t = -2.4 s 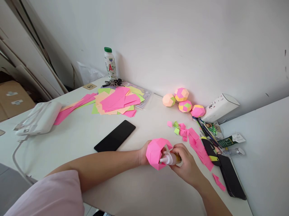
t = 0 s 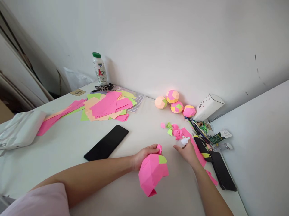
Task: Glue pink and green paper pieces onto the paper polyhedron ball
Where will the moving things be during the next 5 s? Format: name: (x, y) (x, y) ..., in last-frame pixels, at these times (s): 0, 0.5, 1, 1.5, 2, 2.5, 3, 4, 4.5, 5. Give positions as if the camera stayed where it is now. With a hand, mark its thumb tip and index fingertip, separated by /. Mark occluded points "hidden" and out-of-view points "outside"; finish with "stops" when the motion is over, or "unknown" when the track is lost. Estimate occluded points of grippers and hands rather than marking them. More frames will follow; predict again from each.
unfinished pink paper polyhedron ball: (152, 173) (153, 166) (155, 173) (154, 159) (155, 152) (159, 160) (163, 153) stops
folded pink paper piece: (159, 148) (157, 145) (160, 149) (171, 143) (174, 155) (168, 158) (170, 158) (173, 157) (174, 154) (170, 155)
left hand: (161, 150)/(158, 153) (160, 146)/(158, 149) (161, 150)/(160, 152) (157, 141)/(165, 146) (154, 137)/(165, 144) (155, 138)/(170, 153) (161, 147)/(172, 147) (160, 147)/(169, 146) (161, 147)/(170, 146) (160, 149)/(167, 144)
right hand: (175, 145)/(181, 141) (177, 149)/(178, 156) (160, 152)/(161, 154) (172, 144)/(172, 147) (176, 154)/(172, 156) (170, 161)/(169, 163) (164, 163)/(164, 167) (172, 160)/(171, 157) (172, 156)/(170, 151) (168, 156)/(169, 149)

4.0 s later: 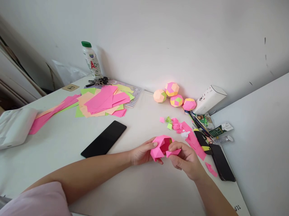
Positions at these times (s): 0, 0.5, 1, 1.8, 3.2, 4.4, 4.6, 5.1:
folded pink paper piece: (173, 152) (174, 149) (170, 150) (169, 151) (167, 152) (167, 154) (166, 153) (168, 156)
right hand: (172, 155)/(171, 152) (172, 151)/(170, 146) (168, 151)/(169, 144) (165, 152)/(166, 146) (167, 151)/(167, 148) (163, 152)/(167, 151) (170, 148)/(169, 148) (171, 153)/(172, 153)

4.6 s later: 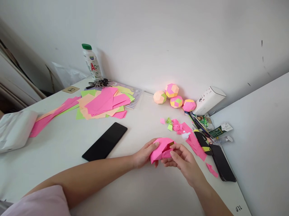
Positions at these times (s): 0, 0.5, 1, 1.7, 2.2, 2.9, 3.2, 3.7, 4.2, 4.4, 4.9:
unfinished pink paper polyhedron ball: (162, 149) (164, 151) (163, 152) (166, 155) (166, 156) (166, 158) (166, 160) stops
folded pink paper piece: (167, 154) (170, 157) (169, 157) (171, 159) (168, 161) (166, 164) (166, 166) (165, 167) (165, 168) stops
left hand: (161, 141)/(168, 143) (163, 143)/(170, 145) (164, 143)/(170, 147) (161, 145)/(165, 140) (157, 169)/(166, 146) (159, 169)/(167, 148) (159, 170)/(168, 150) stops
right hand: (171, 150)/(170, 149) (173, 155)/(173, 154) (172, 155)/(171, 152) (173, 154)/(174, 152) (170, 157)/(172, 158) (168, 159)/(171, 161) (167, 162)/(171, 164) (165, 163)/(170, 165) (169, 162)/(169, 165) (169, 164)/(168, 164) (168, 166)/(166, 167)

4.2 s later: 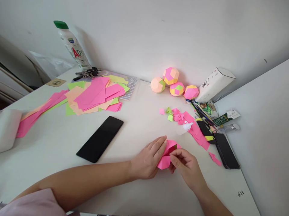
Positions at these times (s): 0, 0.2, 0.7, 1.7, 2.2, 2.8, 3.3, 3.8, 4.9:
left hand: (159, 160)/(168, 143) (158, 160)/(168, 143) (159, 161)/(168, 144) (161, 164)/(170, 146) (161, 160)/(170, 145) (165, 161)/(167, 142) (166, 162)/(168, 142) (166, 160)/(171, 144) (168, 182)/(171, 143)
right hand: (170, 155)/(170, 159) (170, 157)/(169, 157) (169, 159)/(167, 161) (172, 157)/(171, 161) (173, 157)/(176, 155) (168, 164)/(171, 165) (169, 160)/(167, 168) (171, 157)/(169, 167) (173, 154)/(173, 162)

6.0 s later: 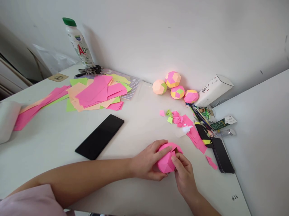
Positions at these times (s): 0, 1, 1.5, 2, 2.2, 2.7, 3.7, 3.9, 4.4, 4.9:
unfinished pink paper polyhedron ball: (169, 157) (169, 154) (170, 155) (171, 155) (170, 155) (173, 150) (171, 146) (170, 146) (173, 142) (164, 132)
left hand: (165, 176)/(174, 147) (162, 163)/(166, 144) (161, 160)/(165, 145) (161, 163)/(170, 148) (163, 170)/(172, 151) (162, 159)/(167, 140) (159, 149)/(162, 141) (159, 148)/(161, 142) (164, 150)/(163, 136) (161, 140)/(163, 137)
right hand: (173, 155)/(172, 165) (165, 161)/(168, 169) (163, 162)/(166, 170) (167, 157)/(170, 166) (170, 155)/(169, 161) (175, 155)/(173, 161) (174, 153)/(172, 161) (174, 152)/(172, 161) (173, 153)/(172, 160) (162, 150)/(160, 149)

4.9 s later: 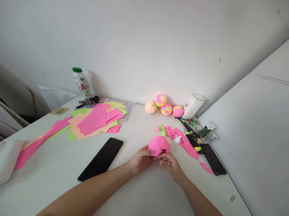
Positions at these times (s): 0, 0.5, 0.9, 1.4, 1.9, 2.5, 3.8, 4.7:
unfinished pink paper polyhedron ball: (159, 145) (141, 133) (143, 135) (154, 152) (156, 152) (156, 148) (155, 131) (155, 131)
small glue bottle with white nozzle: (177, 140) (177, 140) (177, 140) (177, 140) (177, 140) (177, 140) (177, 140) (182, 159)
folded green paper piece: (163, 134) hidden hidden hidden (169, 155) (167, 160) (162, 171) (163, 169)
bunch of small pink and green folded paper pieces: (168, 131) (166, 128) (167, 139) (168, 159) (170, 156) stops
left hand: (157, 151)/(158, 149) (143, 133)/(141, 131) (145, 134)/(143, 133) (154, 149)/(155, 152) (156, 155)/(157, 150) (154, 149)/(157, 147) (166, 173)/(163, 176) (164, 171)/(166, 176)
right hand: (159, 161)/(158, 161) (158, 126)/(161, 123) (155, 143)/(154, 141) (169, 153)/(164, 155) (173, 153)/(169, 154) (172, 160)/(167, 161) (179, 146)/(182, 143) (185, 161)/(182, 155)

